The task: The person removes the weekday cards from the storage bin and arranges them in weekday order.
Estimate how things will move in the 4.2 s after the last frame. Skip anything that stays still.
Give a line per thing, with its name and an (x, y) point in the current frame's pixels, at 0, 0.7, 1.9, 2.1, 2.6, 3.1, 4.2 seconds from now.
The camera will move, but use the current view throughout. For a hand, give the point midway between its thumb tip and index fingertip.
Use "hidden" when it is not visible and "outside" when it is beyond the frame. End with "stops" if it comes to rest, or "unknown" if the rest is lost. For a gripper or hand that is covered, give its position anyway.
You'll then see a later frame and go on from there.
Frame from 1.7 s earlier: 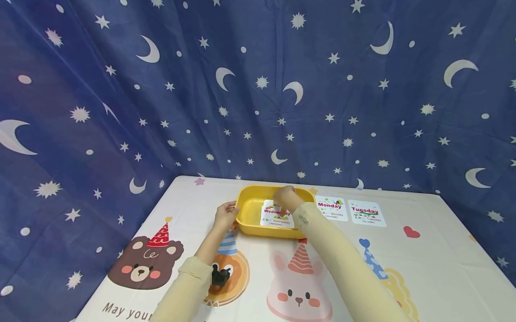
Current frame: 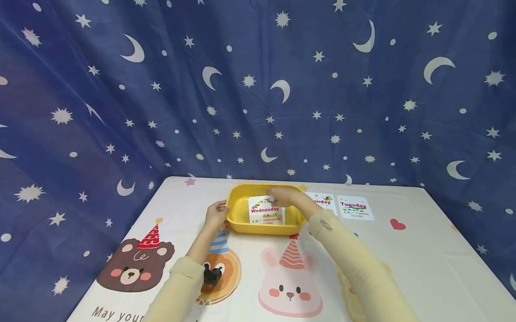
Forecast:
Wednesday card: (265, 211) (267, 208) (280, 206) (286, 211) (307, 228) (331, 228) (365, 237)
right hand: (268, 202) (272, 197) (290, 202) (296, 207) (316, 224) (339, 223) (373, 228)

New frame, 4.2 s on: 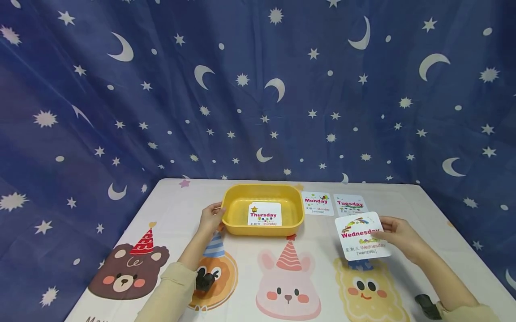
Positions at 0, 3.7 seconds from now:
Wednesday card: (362, 236) (388, 209)
right hand: (370, 227) (400, 216)

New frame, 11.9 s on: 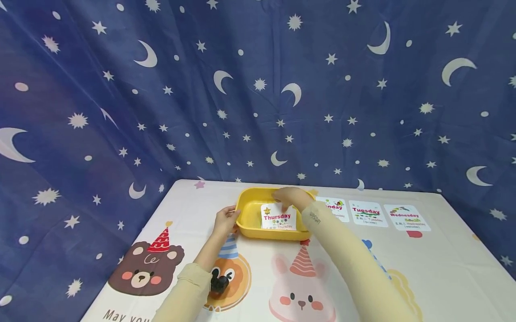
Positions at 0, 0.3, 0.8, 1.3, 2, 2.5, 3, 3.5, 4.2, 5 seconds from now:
Thursday card: (278, 216) (280, 216) (279, 217) (277, 213) (283, 204) (298, 208) (322, 225) (345, 239) (341, 241) (338, 244)
right hand: (280, 209) (283, 210) (282, 210) (284, 207) (290, 198) (306, 204) (328, 216) (349, 227) (344, 229) (345, 235)

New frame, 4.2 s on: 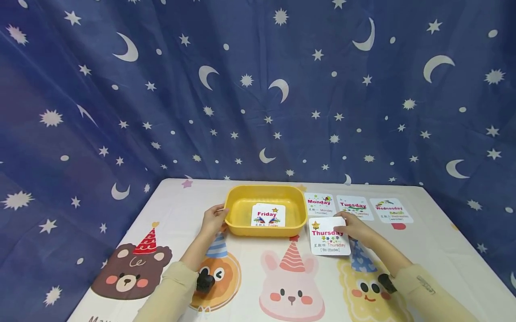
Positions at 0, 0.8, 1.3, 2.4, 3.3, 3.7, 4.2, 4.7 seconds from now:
right hand: (332, 224) (333, 230) (331, 229) (331, 226) (325, 211) (303, 198) (278, 196) (268, 201)

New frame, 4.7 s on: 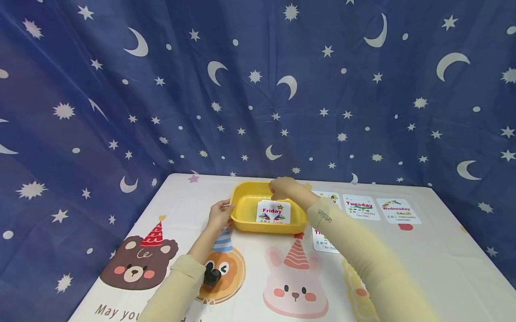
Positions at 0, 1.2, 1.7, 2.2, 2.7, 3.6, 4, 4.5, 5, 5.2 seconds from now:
Friday card: (273, 213) (272, 214) (273, 213) (273, 210) (273, 207) (271, 208) (268, 208) (268, 200) (279, 201) (288, 204)
right hand: (273, 198) (263, 204) (264, 205) unknown

